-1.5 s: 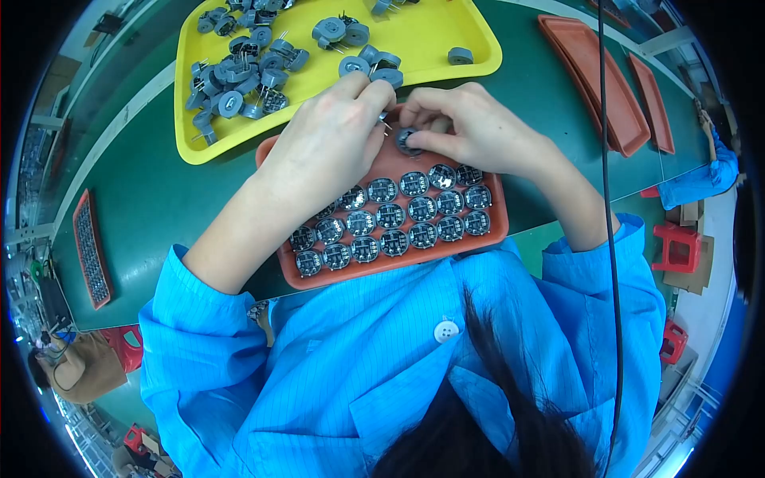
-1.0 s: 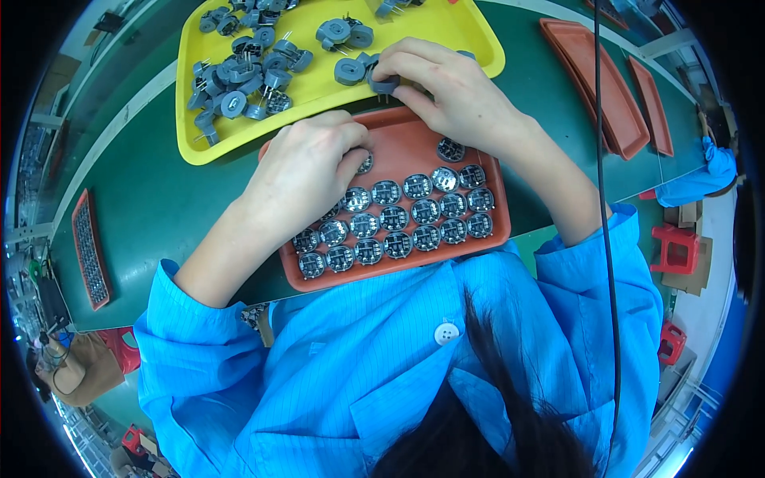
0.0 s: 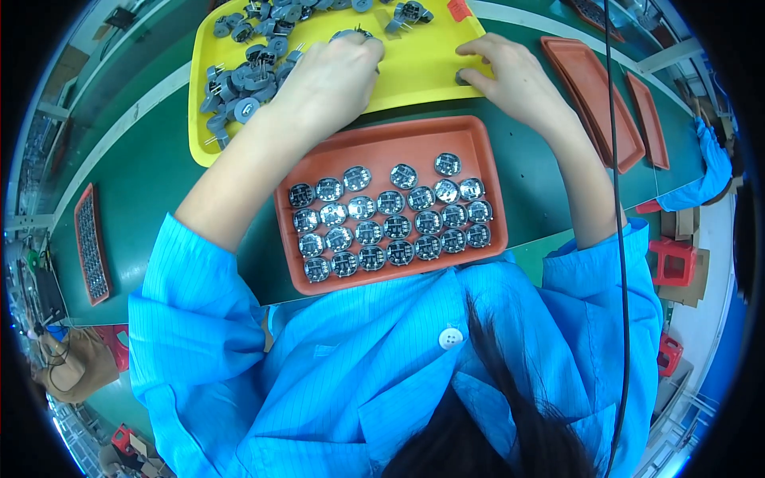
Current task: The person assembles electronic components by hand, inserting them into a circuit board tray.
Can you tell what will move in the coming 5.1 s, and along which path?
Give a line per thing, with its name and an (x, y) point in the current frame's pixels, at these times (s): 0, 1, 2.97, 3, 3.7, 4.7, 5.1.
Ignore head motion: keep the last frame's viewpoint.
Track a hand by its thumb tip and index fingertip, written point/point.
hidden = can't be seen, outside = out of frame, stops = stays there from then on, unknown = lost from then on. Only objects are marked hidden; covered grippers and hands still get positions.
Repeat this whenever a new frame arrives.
round gray plug component: (357, 178) hidden (355, 179) (355, 181) hidden (368, 197) (368, 197)
round gray plug component: (404, 176) (404, 176) (404, 176) (404, 176) (386, 177) (393, 187) (396, 191)
round gray plug component: (381, 82) (421, 125) (421, 176) stops
round gray plug component: hidden (468, 123) (467, 165) (470, 173) stops
left hand: (367, 73)/(368, 60) (407, 123)/(417, 108) (354, 160)/(376, 152) (353, 162)/(376, 154) (371, 173)/(383, 157) (278, 222)/(274, 190) (265, 82)/(257, 72)
right hand: (464, 65)/(461, 50) (472, 133)/(465, 111) (471, 161)/(467, 154) (467, 154)/(462, 147) (466, 145)/(445, 137) (377, 197)/(368, 178) (312, 91)/(289, 74)

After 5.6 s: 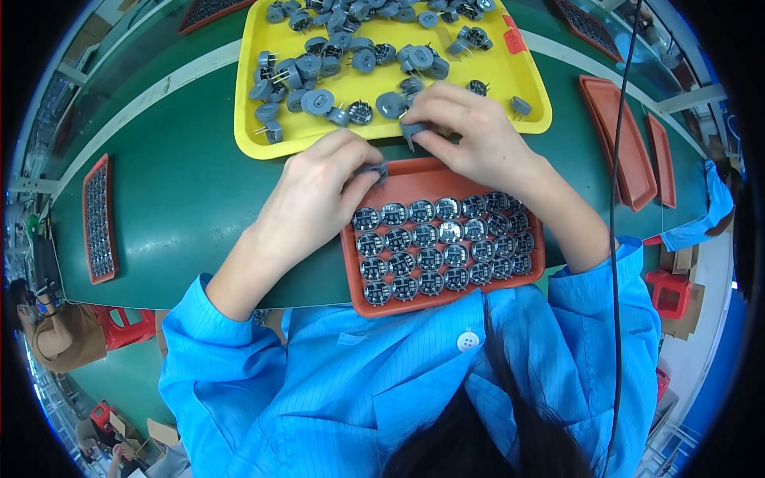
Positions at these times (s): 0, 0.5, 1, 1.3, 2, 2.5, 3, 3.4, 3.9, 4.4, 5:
round gray plug component: (373, 172) (365, 192) stops
round gray plug component: (414, 133) (397, 187) stops
round gray plug component: hidden hidden hidden hidden (393, 99) (406, 92) (413, 178) (436, 172) (433, 182) hidden hidden
round gray plug component: hidden hidden hidden hidden (416, 82) (447, 107) (463, 146) (474, 146) (465, 143) (455, 159) (448, 181)
round gray plug component: hidden hidden hidden (407, 96) (424, 97) (466, 112) (489, 151) (505, 148) (482, 160) (501, 164) (477, 172)
left hand: (370, 173)/(373, 157) (358, 190)/(364, 178) (355, 192)/(365, 181) (351, 187)/(362, 177) (397, 108)/(395, 94) (418, 108)/(411, 96) (415, 192)/(408, 180) (428, 187)/(428, 176) (410, 200)/(414, 186) (455, 175)/(452, 165) (434, 192)/(434, 182)
right hand: (420, 135)/(409, 118) (402, 180)/(399, 169) (406, 186)/(383, 174) (402, 179)/(395, 170) (423, 108)/(432, 96) (459, 123)/(462, 115) (484, 163)/(475, 143) (498, 157)/(482, 134) (480, 166)/(477, 150) (493, 178)/(499, 161) (489, 181)/(488, 172)

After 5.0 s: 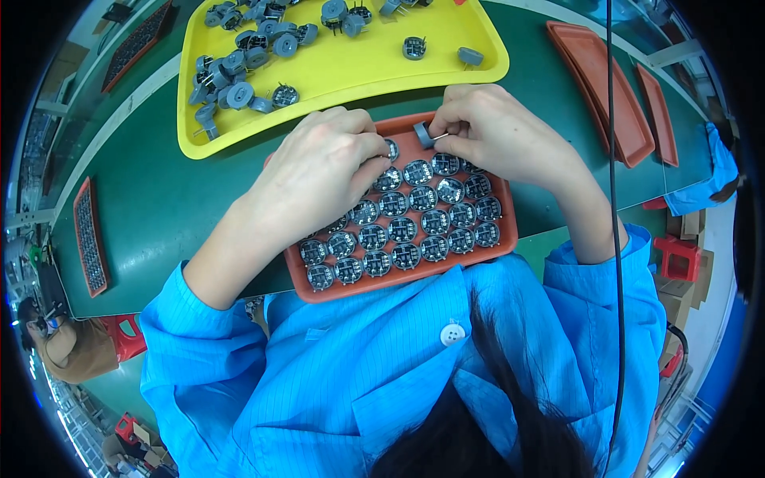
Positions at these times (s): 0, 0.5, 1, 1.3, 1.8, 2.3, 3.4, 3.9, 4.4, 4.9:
round gray plug component: (470, 56) (470, 56) (470, 56) (470, 56) (468, 49) (458, 63) (464, 141) (464, 134) stops
round gray plug component: (414, 49) (414, 49) (414, 49) (414, 49) (421, 51) (411, 56) (438, 141) stops
round gray plug component: (424, 135) (403, 137) (415, 142) (411, 149) stops
left hand: (376, 164)/(376, 152) (347, 155)/(346, 146) (387, 159)/(382, 149) (377, 163)/(372, 154) (414, 44)/(403, 34) (403, 48)/(401, 45) (409, 111)/(416, 99) (259, 217)/(255, 185) (258, 207)/(248, 172) (266, 250)/(239, 210)
right hand: (444, 145)/(443, 134) (431, 133)/(431, 127) (436, 143)/(436, 139) (439, 111)/(428, 106) (471, 54)/(458, 34) (464, 54)/(449, 42) (463, 130)/(455, 120) (496, 169)/(492, 155) (499, 165)/(488, 147) (490, 204)/(488, 154)

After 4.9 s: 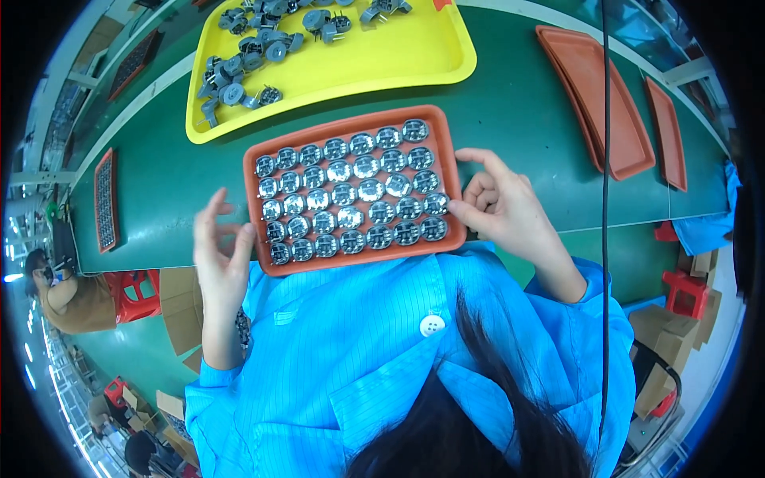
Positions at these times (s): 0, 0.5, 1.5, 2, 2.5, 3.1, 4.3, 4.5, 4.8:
orange tray with rows of components: (353, 191) (359, 186) (275, 226) (103, 212) (107, 202) (106, 205) (94, 201) stops
left hand: (246, 226)/(228, 190) (387, 205)/(385, 192) (218, 277)/(222, 257) (116, 268)/(114, 260) (117, 243)/(116, 244) (117, 246)/(109, 248) (255, 223)/(253, 196) (251, 203)/(249, 180) (277, 163)/(281, 151)
right hand: (454, 206)/(458, 157) (429, 199)/(430, 187) (401, 250)/(393, 185) (119, 137)/(117, 138) (113, 138)/(111, 141) (114, 134)/(117, 137) (597, 125)/(605, 124) (604, 127)/(612, 125) (611, 130)/(613, 129)

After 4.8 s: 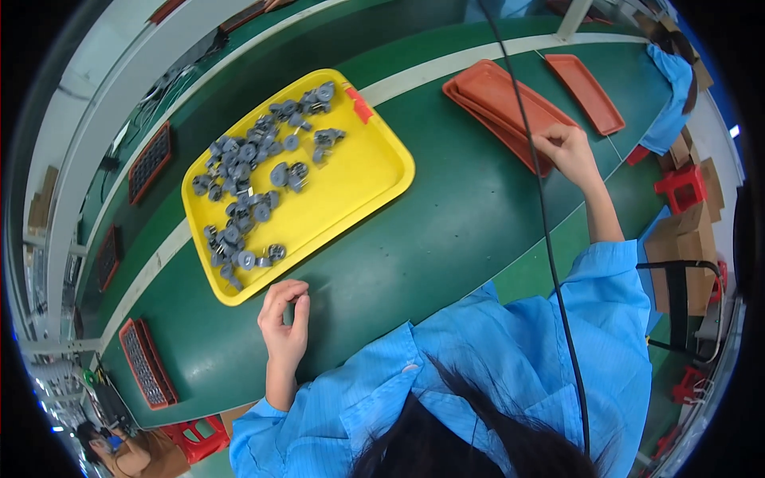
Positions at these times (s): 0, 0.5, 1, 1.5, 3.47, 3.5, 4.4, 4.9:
orange plastic tray: (514, 108) (479, 140) (373, 293) (329, 287) stops
handful of gray plug components: hidden hidden hidden (297, 177) (307, 242) (307, 256) (346, 238) (346, 238)
round gray plug component: hidden hidden hidden hidden hidden hidden (325, 312) (319, 333)
left hand: (303, 297)/(303, 287) (322, 274)/(320, 263) (348, 353)/(342, 337) (258, 292)/(250, 280) (278, 277)/(280, 262) (274, 277)/(276, 258) (304, 322)/(300, 315) (301, 325)/(296, 314)
right hand: (537, 137)/(539, 133) (534, 196)/(536, 189) (432, 331)/(420, 315) (299, 195)/(286, 152) (319, 255)/(296, 228) (319, 269)/(294, 241) (333, 314)/(320, 302) (314, 317)/(303, 301)

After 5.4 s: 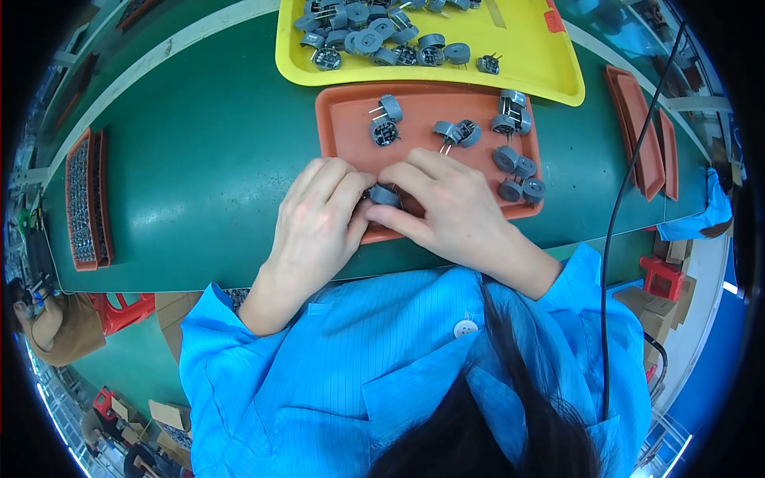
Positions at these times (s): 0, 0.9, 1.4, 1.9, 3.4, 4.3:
round gray plug component: (384, 195) (449, 177) (434, 187) (417, 207) hidden hidden
round gray plug component: hidden hidden (390, 183) (394, 214) hidden hidden
round gray plug component: hidden hidden hidden hidden (441, 184) (445, 202)
round gray plug component: hidden hidden hidden hidden (480, 176) (486, 195)
left hand: (366, 203)/(370, 184) (409, 209)/(406, 193) (393, 199)/(396, 177) (390, 211)/(396, 196) (448, 199)/(442, 176) (444, 193)/(450, 186)
right hand: (386, 204)/(392, 177) (440, 188)/(459, 179) (436, 206)/(441, 192) (430, 228)/(424, 213) (481, 173)/(470, 156) (498, 141)/(502, 130)

